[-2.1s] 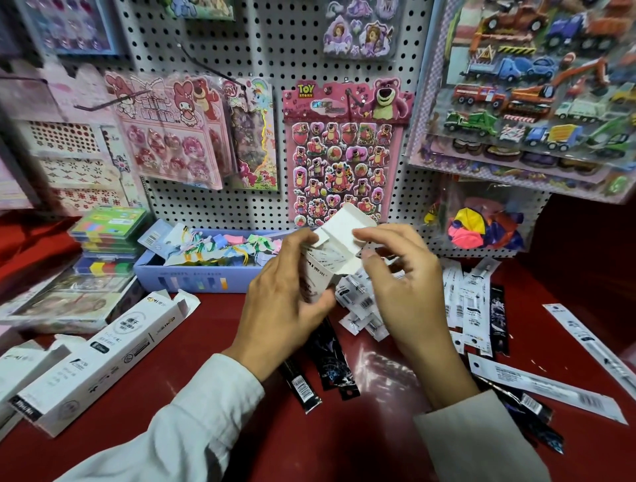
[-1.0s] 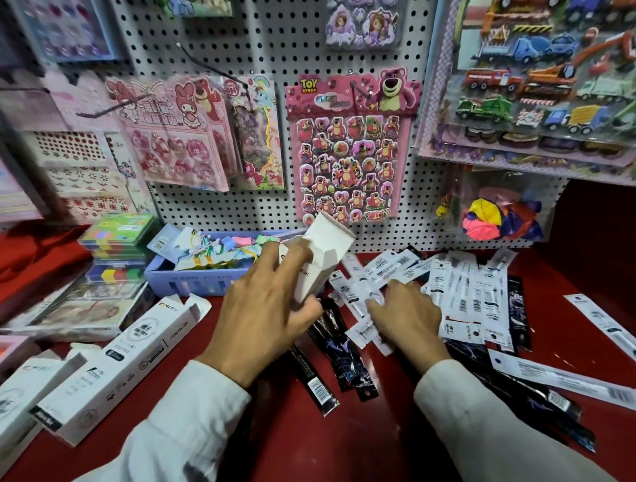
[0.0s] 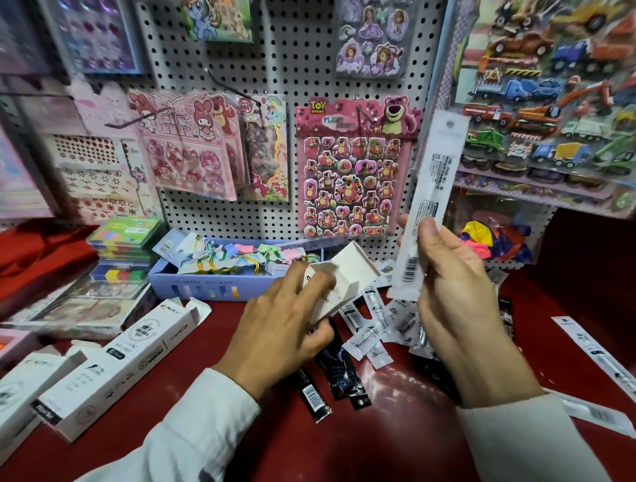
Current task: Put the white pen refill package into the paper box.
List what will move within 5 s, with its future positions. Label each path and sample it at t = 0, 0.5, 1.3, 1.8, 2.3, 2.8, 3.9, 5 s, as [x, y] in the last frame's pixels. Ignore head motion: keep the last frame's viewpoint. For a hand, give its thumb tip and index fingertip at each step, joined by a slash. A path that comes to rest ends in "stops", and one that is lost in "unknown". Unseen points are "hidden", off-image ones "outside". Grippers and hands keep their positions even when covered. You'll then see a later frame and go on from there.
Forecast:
white paper refill box with black end: [328, 286] [323, 283] [328, 296] [332, 301] [320, 318] [316, 317] [327, 279] [325, 290]
white pen refill package: [429, 204] [438, 213] [362, 268] [354, 274] hidden hidden hidden hidden
pair of white pen refill packages: hidden hidden hidden hidden hidden hidden [469, 204] [371, 239]
left hand: [324, 324]/[328, 286] [321, 317]/[322, 279] [328, 329]/[332, 287] [335, 335]/[341, 268] [349, 334]/[324, 259] [340, 327]/[328, 277] [337, 304]/[320, 251] [337, 312]/[320, 277]
right hand: [416, 229]/[397, 218] [397, 229]/[401, 239] [354, 269]/[360, 279] [347, 276]/[349, 286] [345, 300]/[339, 325] [346, 266]/[323, 281] [434, 244]/[452, 226] [341, 262]/[345, 258]

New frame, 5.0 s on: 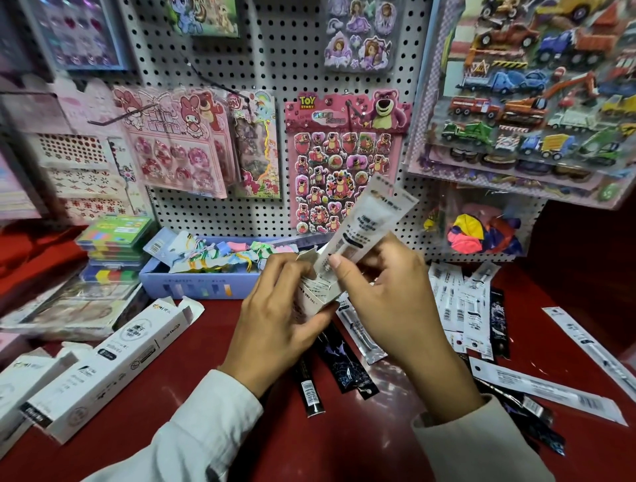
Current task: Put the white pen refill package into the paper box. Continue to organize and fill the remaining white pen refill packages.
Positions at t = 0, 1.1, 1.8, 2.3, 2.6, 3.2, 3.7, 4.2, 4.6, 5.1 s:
white paper refill box with black end: [316, 286] [318, 292] [321, 288] [333, 302] [318, 293] [318, 268] [331, 300] [324, 302] [323, 307] [200, 330]
pair of white pen refill packages: [360, 234] [328, 272] [326, 280] hidden hidden hidden hidden hidden hidden hidden
pile of black pen refill packages: [345, 363] [345, 363] [345, 363] [345, 363] [345, 363] [345, 363] [345, 363] [345, 363] [345, 363] [321, 360]
left hand: [328, 307]/[311, 273] [339, 319]/[317, 246] [326, 311]/[311, 249] [338, 330]/[331, 263] [334, 317]/[314, 266] [342, 295]/[303, 239] [362, 320]/[327, 250] [352, 317]/[314, 249] [346, 318]/[315, 255] [219, 347]/[196, 325]
right hand: [331, 257]/[334, 253] [331, 290]/[346, 321] [311, 301]/[330, 298] [322, 303]/[346, 320] [332, 291]/[336, 317] [352, 241]/[340, 227] [334, 259]/[320, 239] [330, 264]/[314, 242] [319, 283]/[314, 243] [324, 341]/[323, 334]

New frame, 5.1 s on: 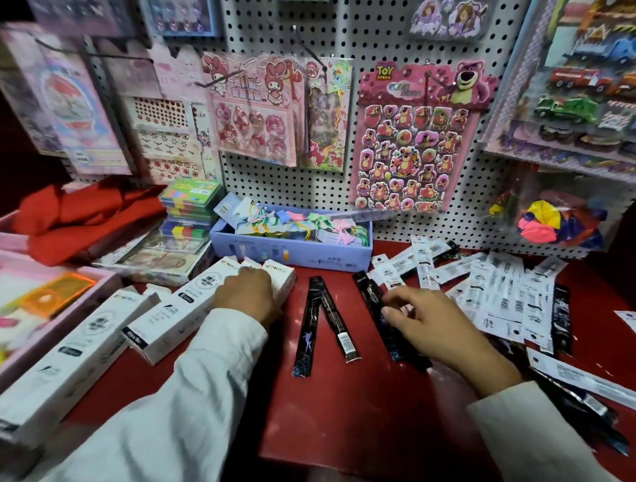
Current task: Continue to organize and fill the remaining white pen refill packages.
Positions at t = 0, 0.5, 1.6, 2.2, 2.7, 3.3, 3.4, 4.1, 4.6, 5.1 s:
white paper refill box with black end: [260, 288] [243, 313] stops
large bunch of white pen refill packages: hidden hidden [411, 253] [401, 256] [412, 254] [373, 245] [369, 242] [360, 230] [360, 225] [375, 241]
pile of black pen refill packages: [390, 323] [389, 323] hidden [367, 332] stops
left hand: [280, 305]/[259, 283] [393, 313]/[375, 314] [410, 258]/[404, 263] [403, 263]/[404, 249] [404, 260]/[410, 256] [375, 240]/[376, 238] [371, 239]/[371, 239] [392, 253]/[384, 242] [371, 249]/[376, 257] [388, 264]/[386, 261]
right hand: [381, 310]/[380, 305] [435, 339]/[423, 323] [450, 284]/[485, 270] [451, 277]/[472, 272] [416, 273]/[416, 267] [411, 293]/[410, 292] [417, 292]/[425, 291] [420, 247]/[412, 246] [438, 318]/[451, 301] [471, 281]/[457, 278]

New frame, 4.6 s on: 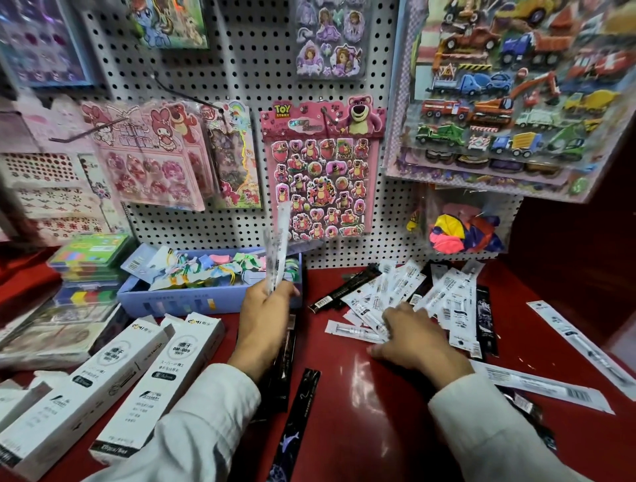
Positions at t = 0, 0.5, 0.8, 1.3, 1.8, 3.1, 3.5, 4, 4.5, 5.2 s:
large bunch of white pen refill packages: [277, 263] [298, 276] [288, 300] [271, 291] [318, 294] [305, 308] [317, 319] [315, 318] [329, 323] [305, 314]
left hand: [292, 287]/[297, 294] [315, 298]/[312, 295] [336, 296]/[320, 292] [303, 295]/[308, 285] [339, 300]/[337, 316] [326, 309]/[331, 294] [347, 307]/[331, 295] [337, 283]/[334, 283] [353, 305]/[354, 295] [318, 297]/[322, 283]
right hand: [374, 344]/[385, 322] [396, 302]/[383, 300] [353, 321]/[350, 317] [341, 301]/[329, 332] [324, 348]/[330, 345] [432, 300]/[431, 295] [339, 345]/[331, 311] [357, 310]/[348, 303] [368, 307]/[358, 297] [378, 316]/[367, 295]

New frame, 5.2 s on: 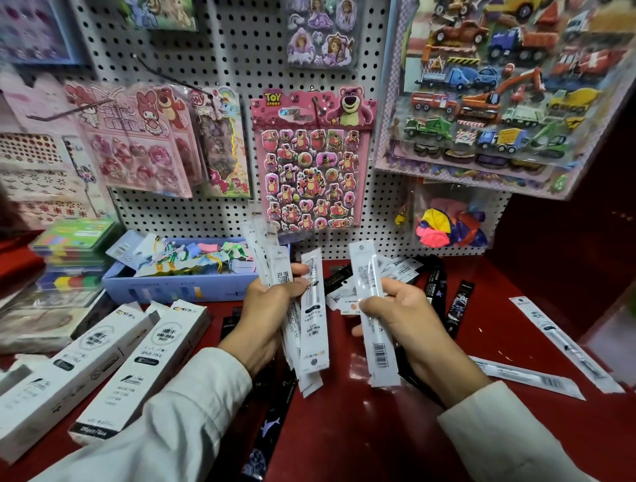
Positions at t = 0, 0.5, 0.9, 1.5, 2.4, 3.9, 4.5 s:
white paper refill box with open flaps: [70, 376] [70, 376] [70, 376] [70, 376] [70, 376] [247, 297] [258, 305]
large bunch of white pen refill packages: [290, 303] [302, 305] [327, 313] [324, 300] [366, 331] [386, 252] [360, 269]
left hand: [303, 287]/[308, 273] [337, 300]/[335, 288] [356, 309]/[356, 284] [363, 320]/[361, 286] [384, 388]/[392, 376] [262, 321]/[290, 244] [277, 329]/[302, 250]
right hand: [361, 306]/[351, 285] [366, 298]/[348, 288] [362, 281]/[347, 288] [347, 318]/[334, 273] [349, 328]/[330, 310] [406, 209]/[387, 216] [383, 226]/[388, 210]

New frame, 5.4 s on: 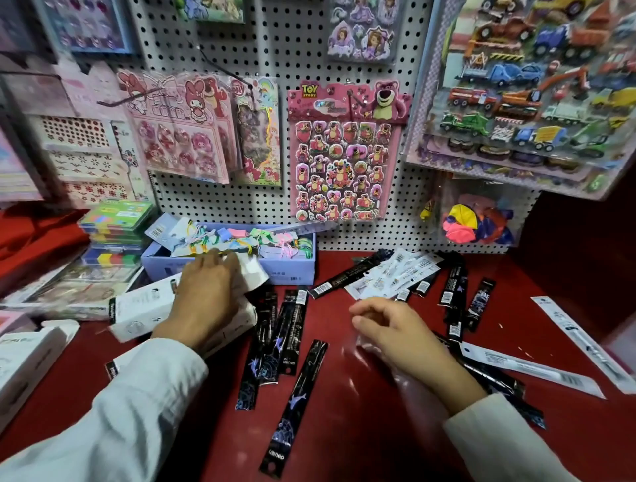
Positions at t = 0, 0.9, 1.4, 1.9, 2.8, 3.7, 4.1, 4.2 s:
small bunch of white pen refill packages: [393, 275] [393, 275] [406, 269] [397, 297] [393, 303] [364, 305] [396, 266] [371, 284]
pile of black pen refill packages: [278, 353] [442, 375] [407, 331] [395, 358] [395, 372] [374, 365] [382, 367] [382, 367]
white pen refill package with barcode: [532, 369] [532, 369] [532, 369] [532, 369] [425, 376] [415, 365] [415, 365] hidden
white pen refill package: [583, 343] [583, 343] [583, 343] [583, 343] [451, 380] [429, 350] hidden hidden
left hand: [230, 293]/[237, 256] [412, 314]/[390, 287] [398, 271]/[376, 249] [389, 289]/[375, 269] [388, 327]/[376, 291] [364, 336]/[341, 299] [377, 288]/[375, 273] [373, 285]/[376, 275]
right hand: [352, 322]/[348, 318] [424, 323]/[437, 308] [432, 266]/[434, 255] [412, 287]/[412, 275] [414, 324]/[415, 293] [397, 297]/[393, 298] [383, 279]/[371, 271] [364, 288]/[349, 278]

